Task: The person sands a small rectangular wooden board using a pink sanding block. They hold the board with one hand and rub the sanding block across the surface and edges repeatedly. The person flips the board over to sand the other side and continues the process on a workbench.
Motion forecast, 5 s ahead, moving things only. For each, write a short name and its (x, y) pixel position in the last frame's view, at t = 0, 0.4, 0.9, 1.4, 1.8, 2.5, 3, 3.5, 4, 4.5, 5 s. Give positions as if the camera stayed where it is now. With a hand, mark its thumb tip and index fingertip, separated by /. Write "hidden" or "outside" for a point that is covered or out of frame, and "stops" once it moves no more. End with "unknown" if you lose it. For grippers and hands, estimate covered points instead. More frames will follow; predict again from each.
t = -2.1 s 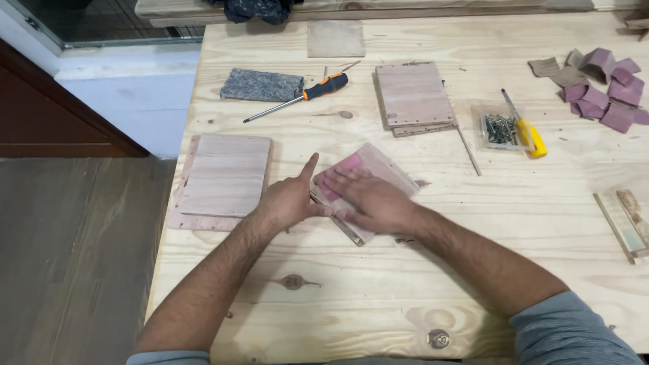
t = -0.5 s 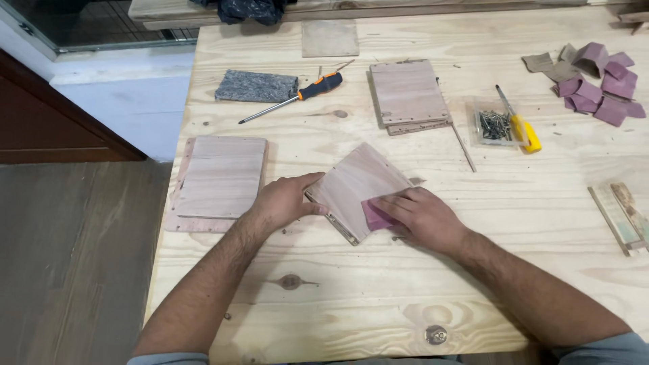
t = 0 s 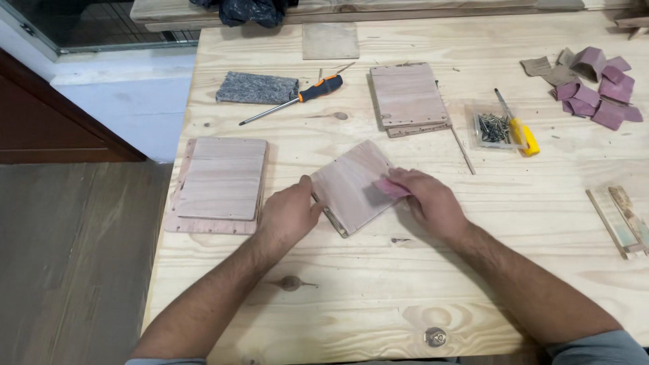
small rectangular plywood board: (358, 187) (347, 195) (322, 192) (348, 211) stops
pink sandpaper piece: (392, 187) (373, 214) (369, 203) (370, 220) (376, 196) (355, 221) (368, 190) (372, 221) (366, 251) (362, 240) (374, 200)
left hand: (323, 202)/(309, 197) (342, 204)/(309, 179) (353, 240)/(318, 182) (316, 228)/(344, 230) (331, 200)/(346, 180) (329, 197)/(337, 174) stops
right hand: (405, 192)/(388, 176) (388, 221)/(378, 207) (383, 209)/(365, 193) (373, 231)/(361, 224) (382, 212)/(359, 205) (353, 242)/(340, 239) (345, 261)/(330, 258) (368, 239)/(357, 241) (377, 269)/(358, 269) (359, 263)/(347, 262) (366, 218)/(352, 214)

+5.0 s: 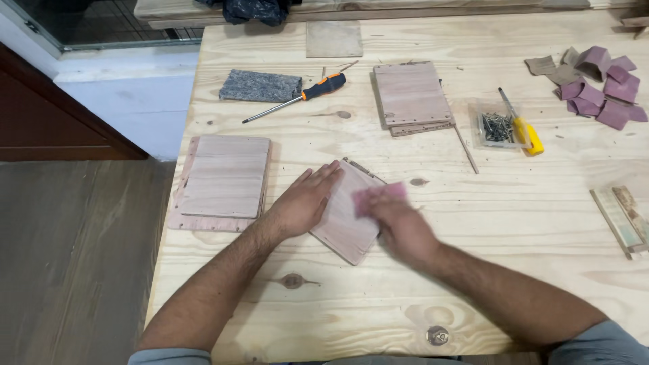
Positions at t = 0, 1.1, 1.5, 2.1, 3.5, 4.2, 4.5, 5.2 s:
small rectangular plywood board: (353, 211) (352, 212) (351, 209) (346, 199) (346, 197) (347, 198) (343, 199) (348, 198)
pink sandpaper piece: (378, 199) (360, 188) (350, 245) (355, 237) (358, 229) (375, 170) (341, 163) (386, 213)
left hand: (328, 195)/(340, 173) (324, 192)/(341, 175) (316, 189)/(339, 172) (309, 182)/(332, 162) (310, 179)/(333, 160) (311, 176)/(326, 149) (296, 179)/(301, 137) (315, 182)/(326, 152)
right hand: (370, 216)/(355, 212) (354, 208)/(344, 206) (355, 265)/(339, 267) (360, 256)/(344, 262) (360, 253)/(349, 256) (369, 188)/(359, 181) (335, 179)/(322, 175) (389, 230)/(369, 228)

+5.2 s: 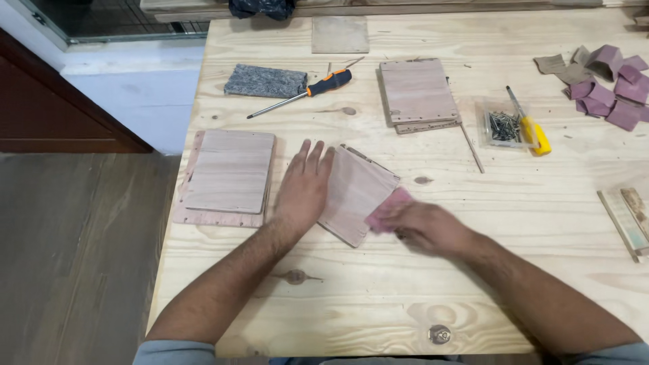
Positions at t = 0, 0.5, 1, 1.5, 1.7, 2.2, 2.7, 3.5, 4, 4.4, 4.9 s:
small rectangular plywood board: (352, 195) (336, 191) (234, 173) (233, 170) stops
pink sandpaper piece: (389, 211) (430, 182) (426, 185) (423, 184) (434, 176) (455, 127) (433, 151) (358, 243) (394, 182) (404, 178) (383, 201)
small rectangular plywood board: (419, 91) (419, 91) (419, 91) (419, 91) (419, 91) (421, 88) (381, 140) (370, 185) (350, 196) (352, 197) (348, 191)
left hand: (319, 178)/(331, 149) (375, 215)/(337, 153) (279, 172)/(220, 139) (276, 169)/(220, 135) (277, 173)/(227, 129) (391, 122)/(380, 102) (352, 136)/(349, 127) (329, 185)/(330, 166) (343, 200)/(337, 174) (355, 212)/(345, 166) (371, 212)/(368, 191)
right hand: (392, 227)/(373, 225) (444, 187)/(429, 181) (436, 188)/(422, 184) (434, 189)/(418, 184) (449, 176)/(433, 171) (468, 119)/(462, 122) (443, 144)/(436, 137) (356, 263)/(337, 261) (388, 215)/(368, 205) (435, 178)/(424, 168) (395, 204)/(381, 190)

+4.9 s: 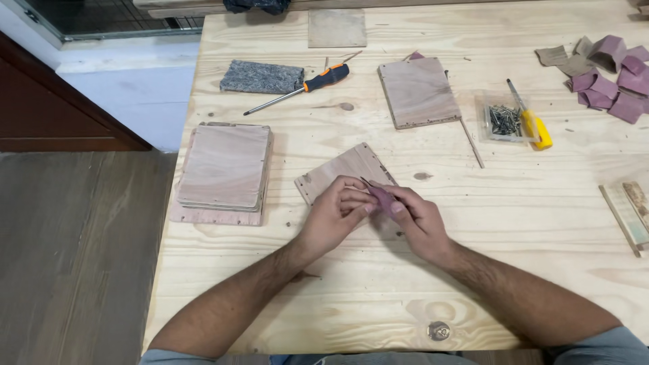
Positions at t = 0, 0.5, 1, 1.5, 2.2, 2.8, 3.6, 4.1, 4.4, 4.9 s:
pink sandpaper piece: (382, 197) (378, 203) (383, 211) (398, 188) (402, 171) (404, 165) (394, 181) (394, 175) (395, 170) (392, 175)
small rectangular plywood board: (348, 187) (356, 188) (366, 184) stops
left hand: (371, 207)/(368, 187) (345, 243)/(341, 178) (364, 240)/(350, 176) (366, 235)/(343, 173) (364, 230)/(342, 173) (365, 232)/(342, 174) (365, 230)/(342, 174) (366, 231)/(342, 175) (366, 232)/(341, 176) (377, 232)/(340, 174)
right hand: (395, 199)/(381, 186) (376, 215)/(358, 205) (381, 225)/(359, 215) (393, 203)/(373, 194) (394, 185)/(379, 172) (403, 176)/(386, 162) (399, 195)/(387, 185) (398, 189)/(386, 178) (399, 182)/(389, 173) (395, 185)/(383, 178)

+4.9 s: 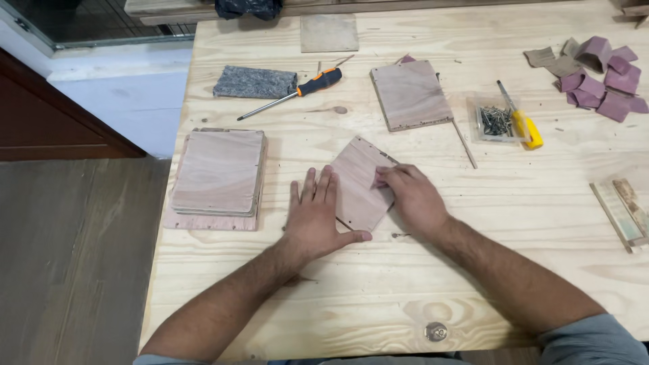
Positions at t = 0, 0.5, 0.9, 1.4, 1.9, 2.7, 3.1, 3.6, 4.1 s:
pink sandpaper piece: (386, 177) (382, 199) (401, 172) (371, 227) (386, 186) (370, 177) (371, 169) (362, 154) (338, 183)
left hand: (373, 234)/(335, 178) (366, 235)/(334, 180) (348, 212)/(334, 177) (331, 198)/(331, 180) (320, 191)/(325, 180) (314, 191)/(317, 185) (317, 205)/(316, 177) (317, 206)/(307, 169) (318, 207)/(307, 169)
right hand: (389, 187)/(378, 180) (373, 211)/(366, 208) (409, 186)/(399, 181) (365, 246)/(354, 241) (376, 203)/(367, 197) (365, 188)/(349, 187) (363, 183)/(352, 180) (354, 165)/(341, 163) (334, 197)/(322, 191)

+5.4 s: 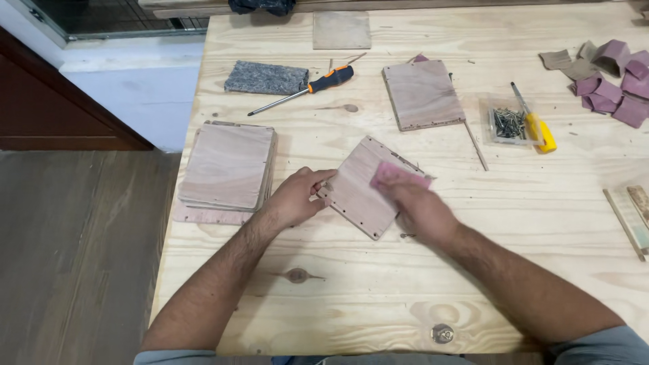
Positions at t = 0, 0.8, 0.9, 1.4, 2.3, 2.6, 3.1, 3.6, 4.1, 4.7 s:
pink sandpaper piece: (400, 179) (399, 184) (402, 181) (403, 206) (416, 190) (414, 198) (415, 198) (418, 194) (425, 194) (420, 212)
left hand: (326, 201)/(332, 173) (327, 203)/(332, 173) (328, 202)/(333, 173) (331, 199)/(338, 174) (374, 235)/(342, 179) stops
right hand: (386, 199)/(374, 188) (411, 202)/(387, 189) (415, 197)/(388, 186) (416, 226)/(393, 211) (407, 214)/(392, 185) (406, 224)/(386, 197) (410, 214)/(397, 196) (420, 204)/(409, 190) (424, 205)/(414, 189) (424, 224)/(412, 208)

